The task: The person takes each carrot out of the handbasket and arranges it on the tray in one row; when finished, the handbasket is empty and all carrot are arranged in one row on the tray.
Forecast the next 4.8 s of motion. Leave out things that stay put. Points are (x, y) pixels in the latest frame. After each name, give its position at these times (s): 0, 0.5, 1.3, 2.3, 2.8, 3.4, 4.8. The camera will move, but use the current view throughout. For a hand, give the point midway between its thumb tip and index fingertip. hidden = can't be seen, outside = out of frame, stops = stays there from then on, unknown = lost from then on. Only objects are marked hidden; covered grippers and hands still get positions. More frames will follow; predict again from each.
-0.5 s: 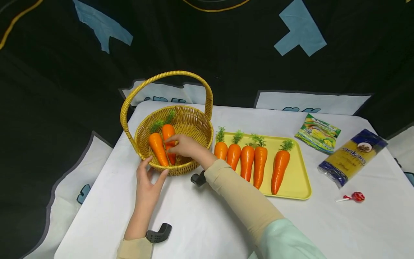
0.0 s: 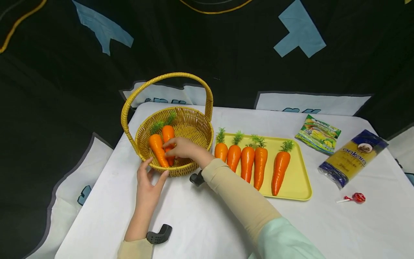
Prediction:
orange toy carrot with green leaves: (169, 142) (169, 142) (169, 131) (232, 136) (278, 150) (296, 168) (289, 167)
right hand: (159, 151) (159, 151) (162, 141) (224, 150) (265, 162) (284, 177) (277, 170)

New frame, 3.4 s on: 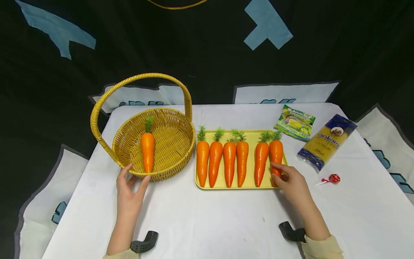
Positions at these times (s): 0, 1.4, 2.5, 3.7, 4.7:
right hand: (266, 169) (258, 163) (153, 148) (140, 155) (137, 157)

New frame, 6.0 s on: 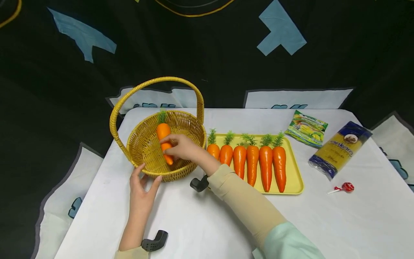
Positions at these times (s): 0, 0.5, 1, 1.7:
orange toy carrot with green leaves: (166, 142) (182, 137) (239, 145) (294, 161)
right hand: (158, 148) (176, 146) (232, 155) (285, 167)

